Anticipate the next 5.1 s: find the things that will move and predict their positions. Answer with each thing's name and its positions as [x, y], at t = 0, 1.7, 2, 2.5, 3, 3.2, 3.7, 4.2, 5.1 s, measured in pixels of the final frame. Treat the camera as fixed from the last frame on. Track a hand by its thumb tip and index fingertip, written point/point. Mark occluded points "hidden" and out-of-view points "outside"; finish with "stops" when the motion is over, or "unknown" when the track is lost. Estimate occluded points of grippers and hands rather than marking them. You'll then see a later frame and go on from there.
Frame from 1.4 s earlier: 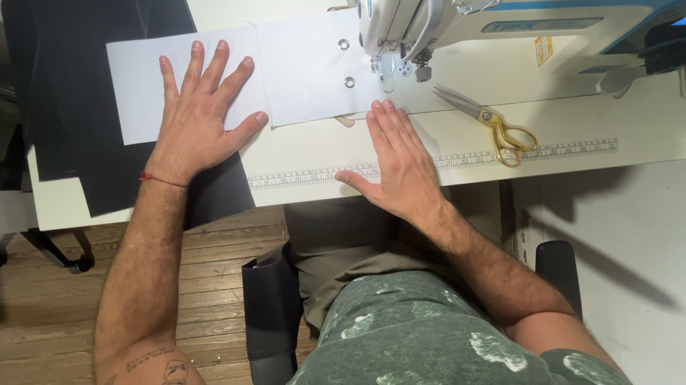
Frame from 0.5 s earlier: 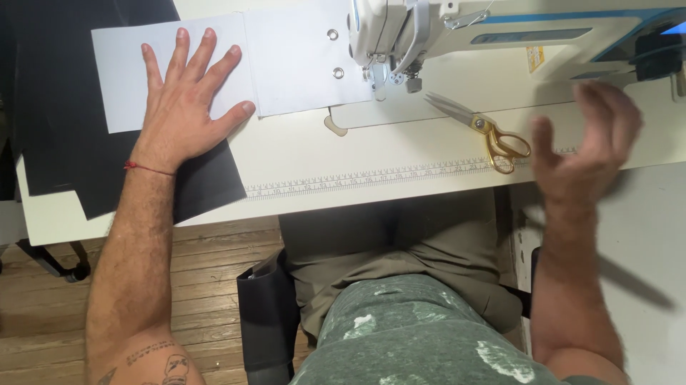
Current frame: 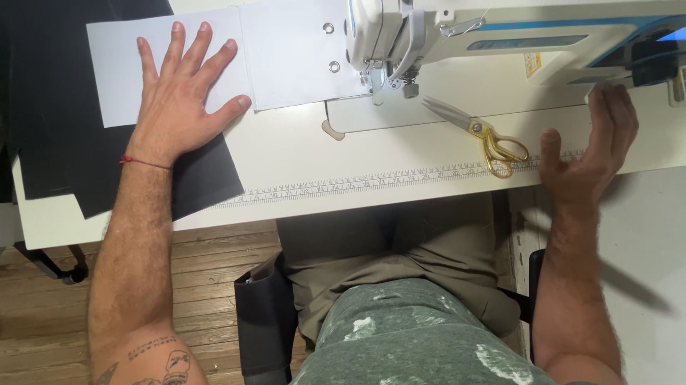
white fabric panel with two eyelets: [240, 61] [235, 57] [236, 56] [229, 54] [230, 56] [230, 59] [233, 55] [213, 89] [328, 193]
left hand: [247, 100]/[233, 42] [230, 91]/[212, 36] [230, 89]/[214, 35] [230, 90]/[212, 34] [230, 88]/[211, 33] [226, 89]/[205, 34] [186, 95]/[171, 71] [119, 125]/[131, 112] [355, 304]/[333, 293]
right hand: [549, 129]/[594, 92] [615, 109]/[609, 106] [423, 108]/[421, 76] [405, 107]/[403, 77] [401, 114]/[408, 75] [403, 121]/[407, 83] [429, 177]/[432, 159] [326, 252]/[308, 234] [355, 231]/[348, 241]

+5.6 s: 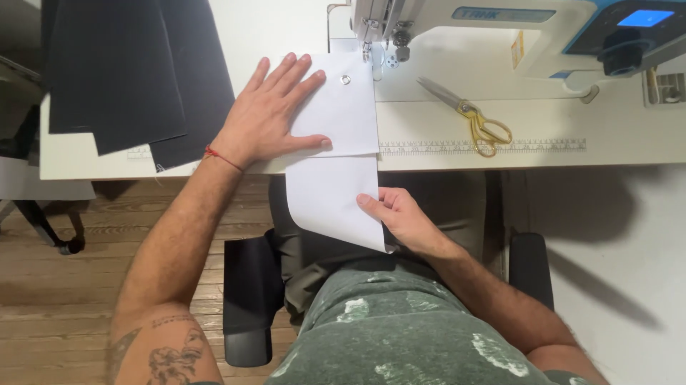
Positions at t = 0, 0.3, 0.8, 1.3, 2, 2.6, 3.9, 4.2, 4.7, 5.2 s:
white fabric panel with two eyelets: [333, 152] [332, 149] [331, 149] [330, 148] [328, 134] [326, 121] [326, 99] [326, 94] [326, 87] [326, 79]
left hand: [329, 144]/[323, 70] [326, 145]/[320, 71] [324, 152]/[319, 69] [323, 148]/[318, 65] [321, 133]/[317, 50] [320, 119]/[318, 37] [320, 96]/[316, 12] [320, 91]/[314, 7] [320, 80]/outside [319, 70]/outside
right hand: [359, 197]/[349, 210] [357, 199]/[347, 211] [362, 214]/[359, 222] [534, 136]/[540, 130] [521, 115]/[563, 82] stops

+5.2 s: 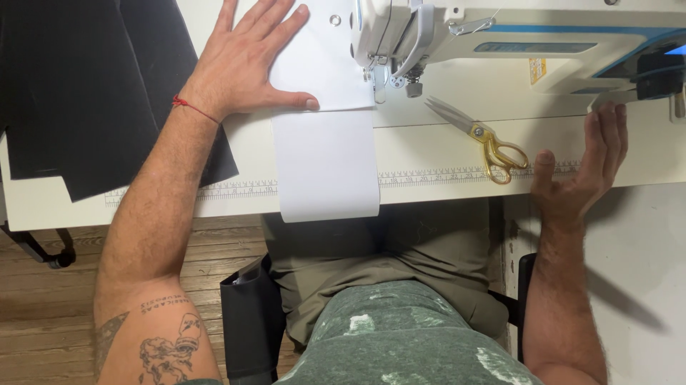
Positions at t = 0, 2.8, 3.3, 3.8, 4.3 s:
white fabric panel with two eyelets: [325, 111] hidden [328, 89] [326, 90] [281, 121]
gold-handled scissors: [482, 134] [482, 134] [482, 134] [486, 138] [487, 149]
right hand: [546, 151]/[592, 115] [553, 150]/[587, 122] [548, 159]/[576, 141] [500, 168]/[515, 150] [493, 191]/[501, 178]

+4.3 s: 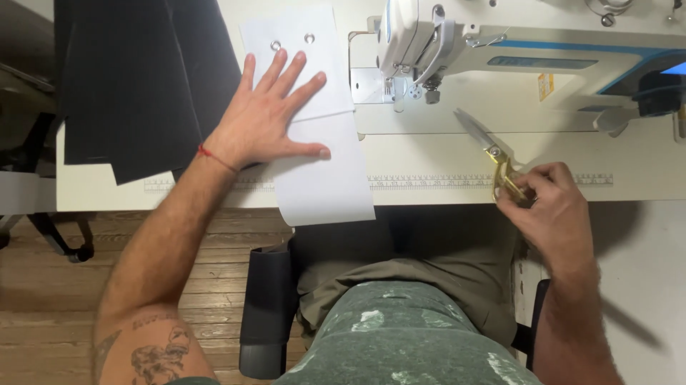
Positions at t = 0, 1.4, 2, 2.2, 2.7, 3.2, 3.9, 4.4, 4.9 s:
white fabric panel with two eyelets: [309, 120] [305, 132] [307, 129] [306, 128] [305, 129] [306, 130] [302, 144] [330, 163] [384, 176]
gold-handled scissors: [497, 156] [387, 178] [381, 168] [378, 167] [370, 157] [378, 163] [526, 139] [527, 150] [527, 150]
black fabric panel: [210, 80] [210, 80] [210, 80] [210, 80] [210, 80] [210, 80] [210, 80] [241, 144] [323, 248]
left hand: [330, 156]/[325, 75] [312, 143]/[304, 139] [310, 137]/[301, 140] [306, 136]/[299, 141] [304, 134]/[297, 140] [304, 134]/[297, 143] [259, 209]/[227, 174] [237, 244]/[256, 230] [233, 304]/[233, 297]
right hand: [503, 196]/[511, 183] [406, 180]/[411, 223] [393, 172]/[404, 212] [385, 166]/[397, 207] [376, 159]/[389, 197] [387, 162]/[395, 206] [536, 167]/[552, 148] [354, 250]/[342, 189] [438, 231]/[367, 194]

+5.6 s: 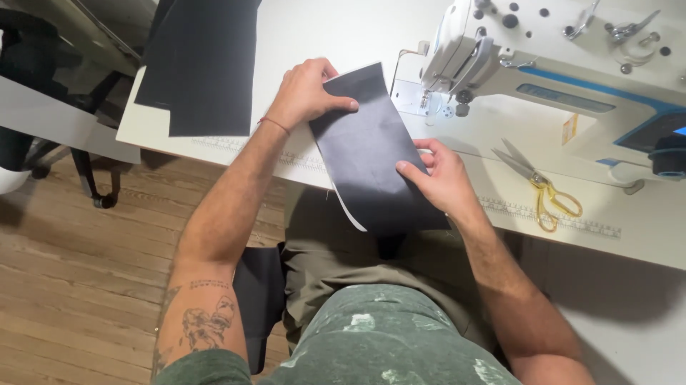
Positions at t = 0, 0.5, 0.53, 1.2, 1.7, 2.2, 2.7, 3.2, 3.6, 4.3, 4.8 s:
white fabric panel with two eyelets: [341, 198] [326, 223] [323, 225] hidden hidden [330, 96] [334, 158] [326, 150] [316, 143] stops
black fabric panel: [373, 155] [381, 199] [384, 199] [400, 225] [399, 227] [290, 154] [231, 152] [232, 123] [292, 96] [303, 99] [301, 98]
left hand: [359, 108]/[328, 82] [399, 200]/[383, 162] [398, 207]/[381, 158] [361, 210]/[351, 205] [383, 224]/[369, 212] [267, 145]/[289, 129] [341, 189]/[346, 176] [283, 158]/[294, 149] [256, 142]/[270, 134] stops
right hand: [401, 165]/[406, 149] [414, 155]/[415, 147] [420, 156]/[422, 149] [451, 200]/[450, 185] [450, 195]/[449, 182] [464, 139]/[469, 130] [386, 234]/[395, 194] [394, 214]/[395, 193] [394, 212]/[397, 186] [399, 210]/[402, 197] [400, 209]/[403, 195]

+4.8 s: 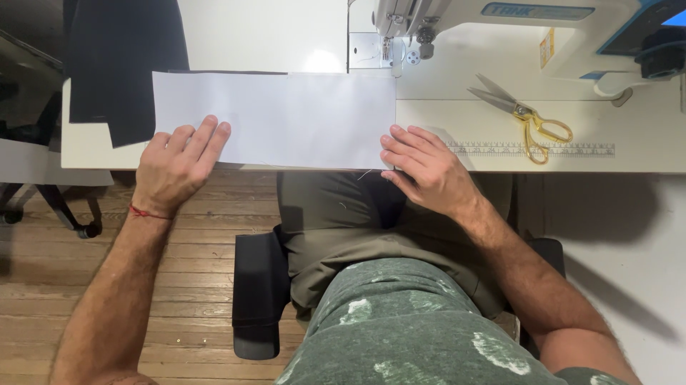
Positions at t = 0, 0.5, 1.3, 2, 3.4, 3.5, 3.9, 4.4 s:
white fabric panel with two eyelets: [275, 120] [274, 109] [273, 90] [272, 92] stops
black fabric panel: [247, 73] [243, 62] [245, 43] stops
left hand: [211, 136]/[223, 126] [210, 126]/[223, 114] [215, 109]/[224, 98] [210, 102]/[221, 100] [210, 111]/[224, 103] [210, 111]/[224, 103] [208, 112]/[223, 103] [366, 123]/[365, 81]
right hand: [381, 172]/[380, 155] [381, 160]/[380, 143] [391, 131]/[386, 132] [392, 130]/[384, 134] [390, 134]/[385, 136] [390, 133]/[384, 137] [391, 133]/[384, 135] [396, 134]/[383, 138]

